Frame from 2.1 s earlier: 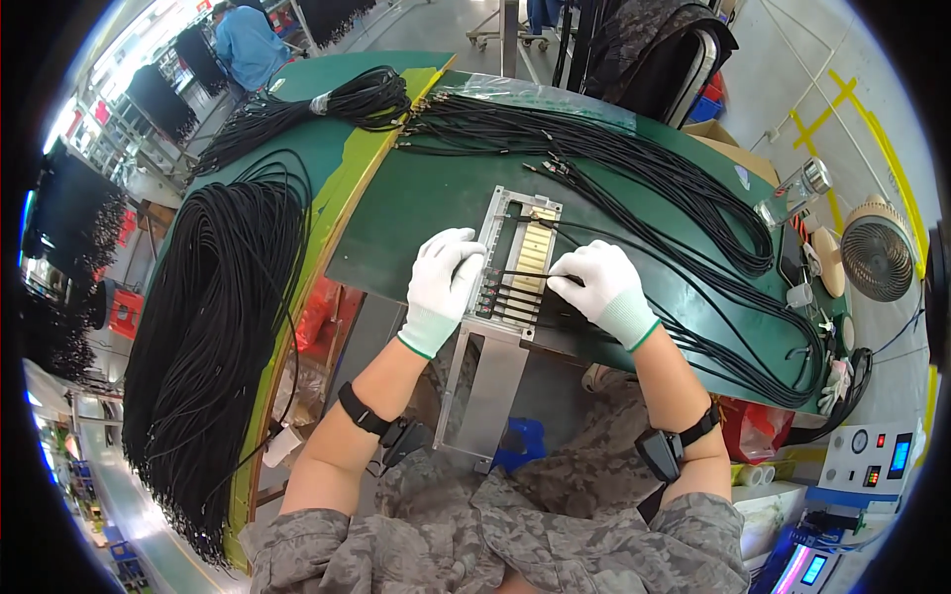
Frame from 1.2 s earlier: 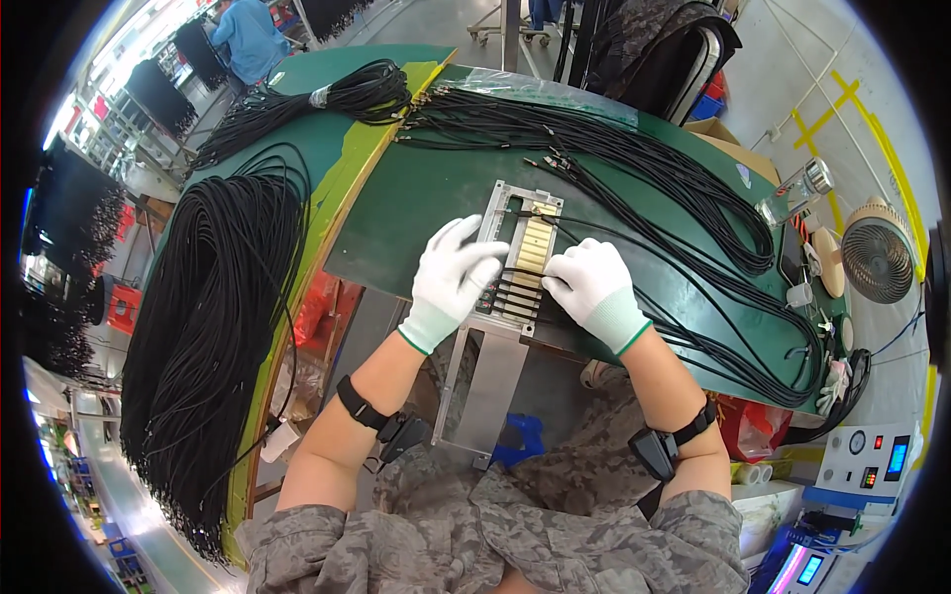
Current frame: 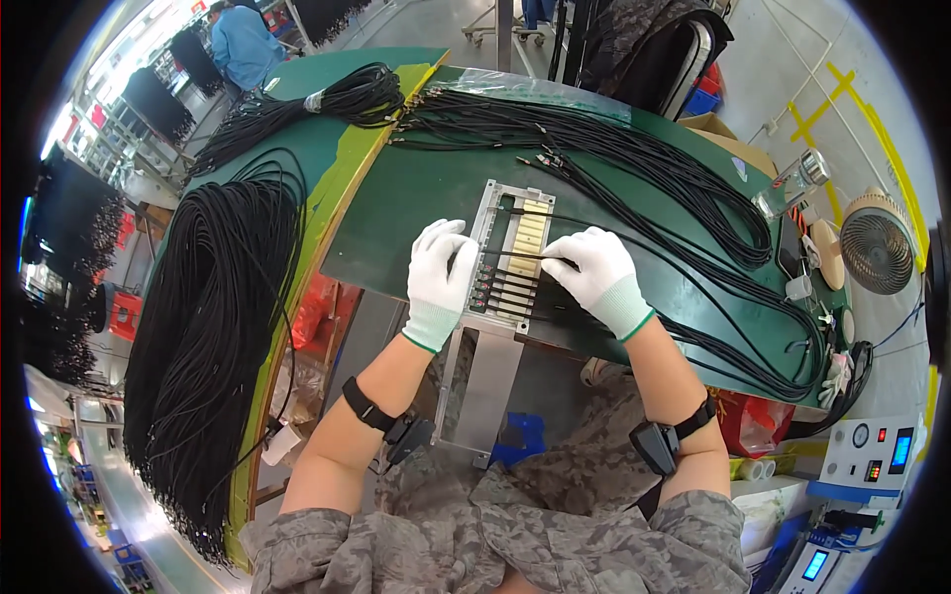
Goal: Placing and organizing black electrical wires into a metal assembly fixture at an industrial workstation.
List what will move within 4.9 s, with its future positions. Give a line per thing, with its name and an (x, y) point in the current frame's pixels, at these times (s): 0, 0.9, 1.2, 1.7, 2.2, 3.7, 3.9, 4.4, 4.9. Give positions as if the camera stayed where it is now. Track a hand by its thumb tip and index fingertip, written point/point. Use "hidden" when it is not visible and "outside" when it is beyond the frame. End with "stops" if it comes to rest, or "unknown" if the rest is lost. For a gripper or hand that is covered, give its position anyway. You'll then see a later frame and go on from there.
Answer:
black cable with metal plug: (568, 218) (561, 224) (545, 251) (537, 257) (541, 259) hidden hidden hidden (528, 256)
left hand: (465, 248)/(468, 244) (512, 273)/(509, 255) (478, 249)/(473, 251) (473, 244)/(467, 245) (467, 241)/(469, 231) (501, 240)/(493, 232) (504, 246)/(494, 245) (460, 230)/(462, 222) (475, 229)/(477, 217)
right hand: (552, 264)/(553, 259) (570, 229)/(577, 226) (561, 255)/(566, 246) (550, 264)/(553, 261) (559, 263)/(563, 261) (570, 245)/(571, 217) (522, 264)/(523, 245) (550, 243)/(553, 238) (560, 243)/(562, 240)

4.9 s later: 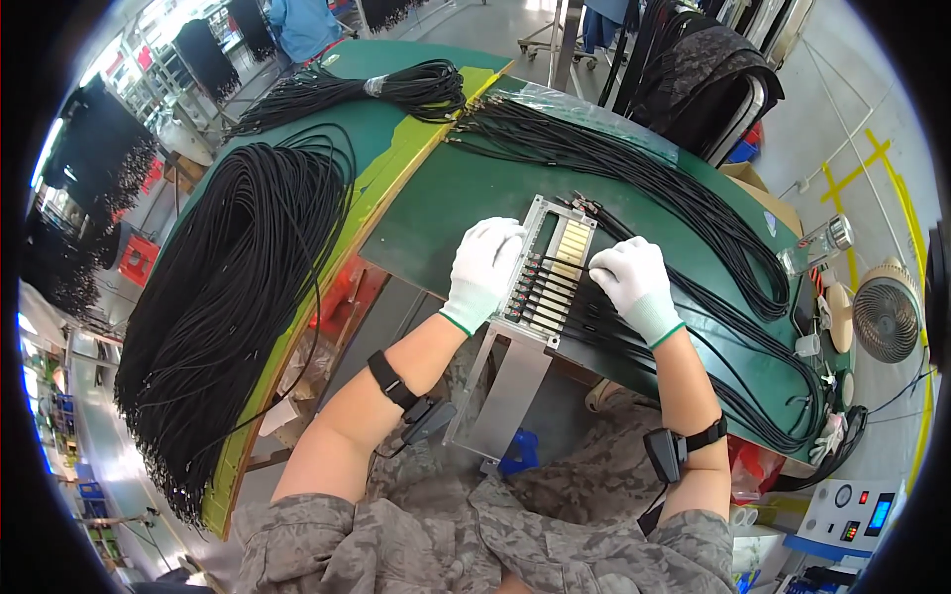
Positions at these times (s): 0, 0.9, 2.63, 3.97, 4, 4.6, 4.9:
left hand: (520, 245)/(524, 234) (575, 288)/(579, 276) unknown
right hand: (597, 273)/(599, 271) (655, 256)/(657, 243) (671, 441)/(668, 439) (670, 441)/(665, 438) (669, 441)/(665, 438) (669, 438)/(664, 439) (668, 433)/(664, 432)

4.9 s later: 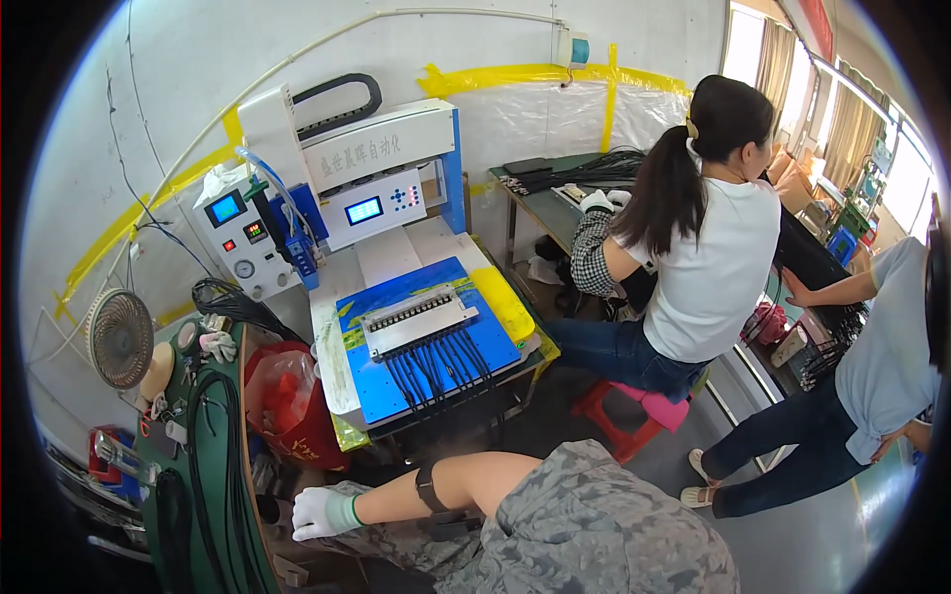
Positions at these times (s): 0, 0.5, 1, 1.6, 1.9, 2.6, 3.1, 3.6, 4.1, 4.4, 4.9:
right hand: (299, 538)/(306, 530) (303, 533)/(310, 527) (246, 553)/(247, 555) outside outside outside outside outside outside stops

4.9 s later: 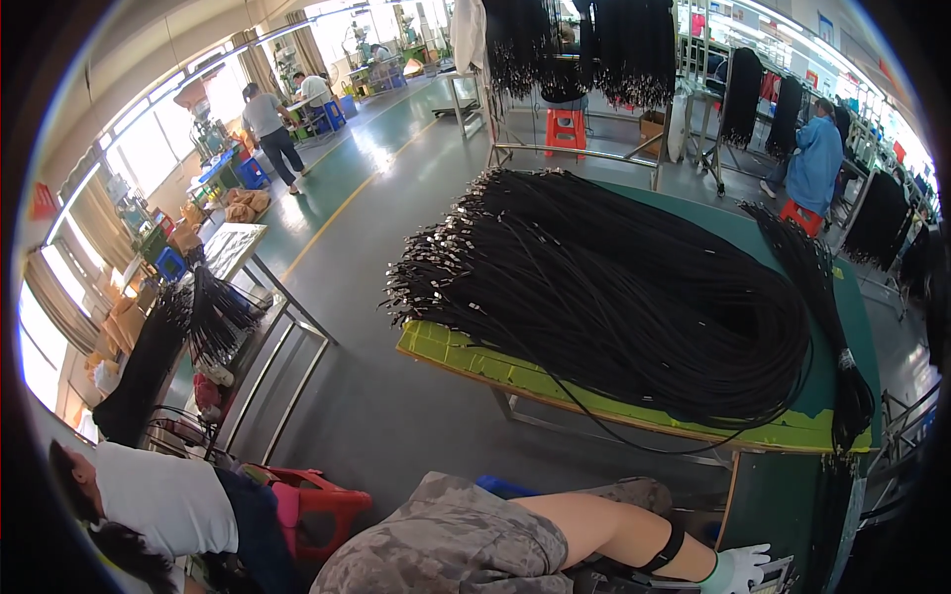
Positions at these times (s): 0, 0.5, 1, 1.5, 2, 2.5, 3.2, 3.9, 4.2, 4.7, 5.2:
left hand: outside outside outside outside outside outside outside (717, 592)/(741, 585) (737, 553)/(753, 553) (750, 563)/(766, 558) (771, 534)/(782, 535)

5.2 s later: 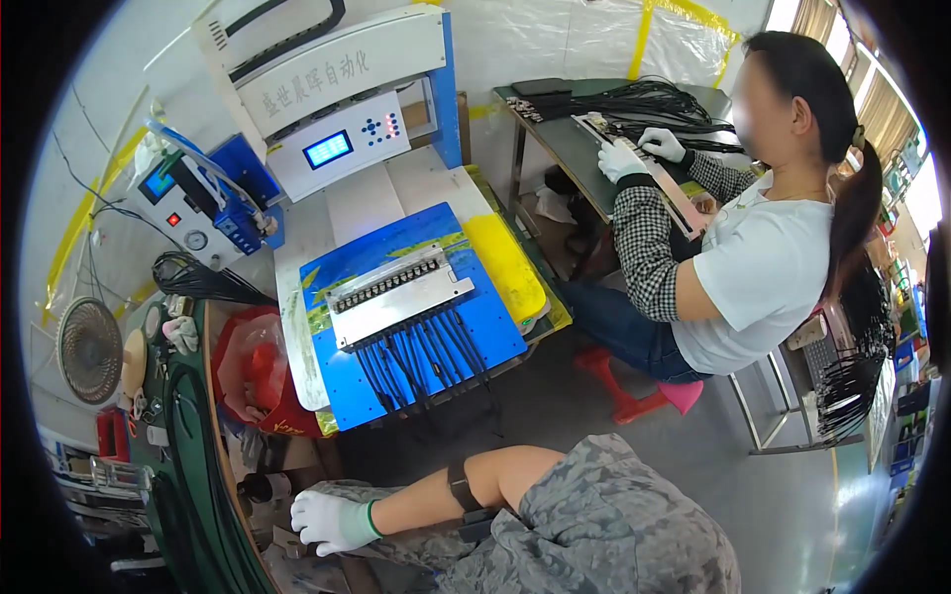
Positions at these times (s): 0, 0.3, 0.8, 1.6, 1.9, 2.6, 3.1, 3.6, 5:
right hand: (321, 553)/(315, 542) (328, 571)/(318, 558) (334, 587)/(324, 574) (334, 577)/(326, 562) (331, 574)/(322, 559) (332, 572)/(326, 559) (331, 569)/(329, 559) (332, 570)/(328, 561) outside

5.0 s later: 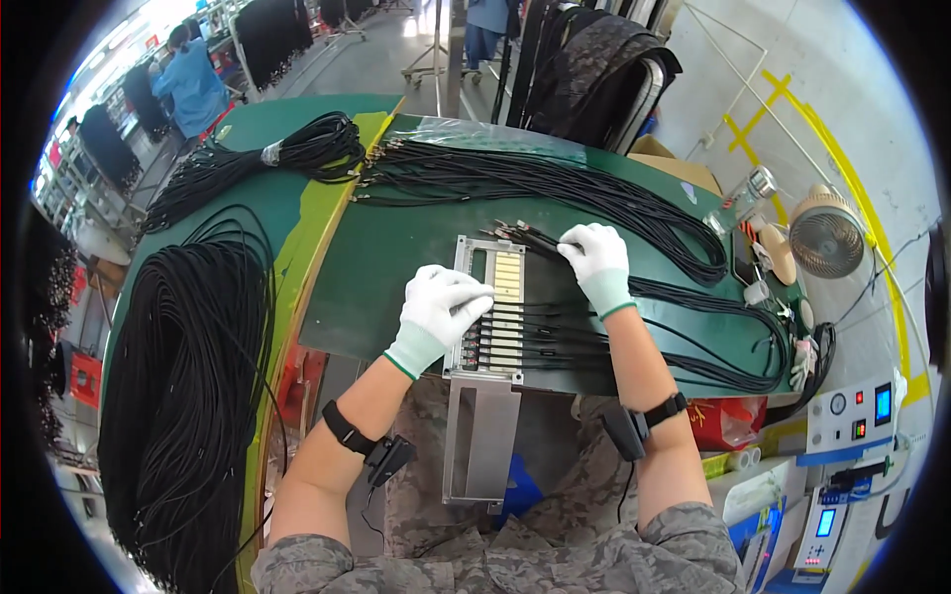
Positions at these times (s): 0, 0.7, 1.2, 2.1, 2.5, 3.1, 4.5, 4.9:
black cable with metal plug: (553, 242) (533, 277) (518, 284) (525, 296) (525, 296) (525, 296) (525, 296) hidden
black cable with metal plug: hidden hidden hidden hidden (550, 244) (510, 273) (528, 286) hidden
black cable with metal plug: hidden hidden hidden hidden hidden hidden (539, 248) (503, 275)
left hand: (482, 298)/(484, 288) (458, 267)/(452, 272) (447, 260)/(449, 259) (500, 307)/(505, 285) (487, 288)/(485, 276) (467, 269)/(458, 265) (484, 285)/(481, 269) (468, 272)/(465, 273)
right hand: (564, 251)/(570, 245) (539, 281)/(542, 275) (537, 284)/(541, 282) (538, 271)/(543, 267) (556, 251)/(561, 247) (526, 278)/(526, 272) (550, 254)/(555, 250) (509, 276)/(509, 266)

